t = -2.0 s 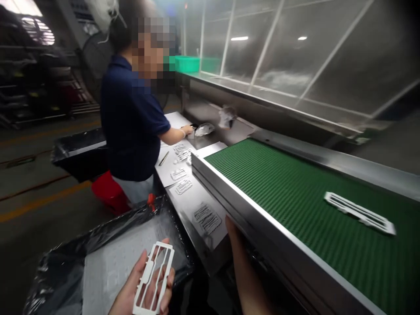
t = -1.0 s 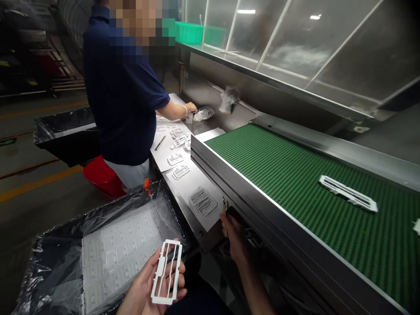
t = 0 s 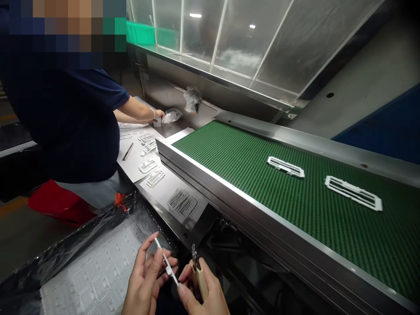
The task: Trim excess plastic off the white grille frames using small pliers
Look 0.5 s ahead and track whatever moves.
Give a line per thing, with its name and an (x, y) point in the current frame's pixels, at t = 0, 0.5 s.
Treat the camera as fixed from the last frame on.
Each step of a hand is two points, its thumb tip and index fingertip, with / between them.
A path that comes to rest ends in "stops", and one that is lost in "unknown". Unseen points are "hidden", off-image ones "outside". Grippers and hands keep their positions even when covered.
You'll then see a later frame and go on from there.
left hand: (165, 248)/(157, 235) (162, 246)/(161, 243)

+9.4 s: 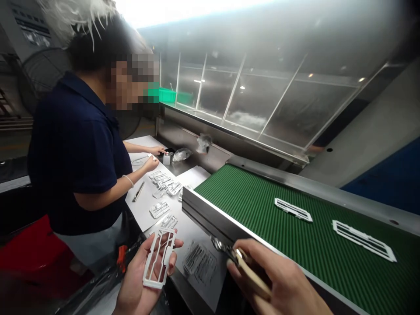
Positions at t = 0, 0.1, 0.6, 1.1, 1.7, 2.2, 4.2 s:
white plastic grille frame: (159, 258) (158, 236) (163, 193) (163, 184) (161, 178) (161, 177) (155, 187)
small pliers with beige handles: hidden (221, 219) (185, 178) stops
left hand: (161, 236)/(173, 233) (160, 220)/(170, 218) (162, 183)/(169, 181) (160, 176)/(168, 174) (167, 176)/(163, 166) (167, 177)/(164, 166) (159, 177)/(159, 176)

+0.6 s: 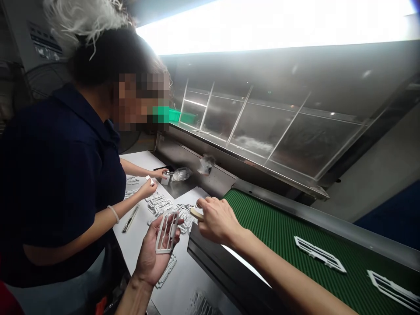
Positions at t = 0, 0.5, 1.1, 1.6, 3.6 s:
white plastic grille frame: (167, 232) (167, 218) (165, 210) (165, 210) (154, 219)
left hand: (166, 218)/(175, 215) (164, 207)/(173, 204) (173, 208)/(168, 194) (172, 210)/(169, 195) (160, 206)/(159, 203)
right hand: (202, 220)/(202, 216) (195, 217)/(192, 209) (191, 214)/(192, 210) (195, 213)/(195, 216) (195, 218)/(194, 215)

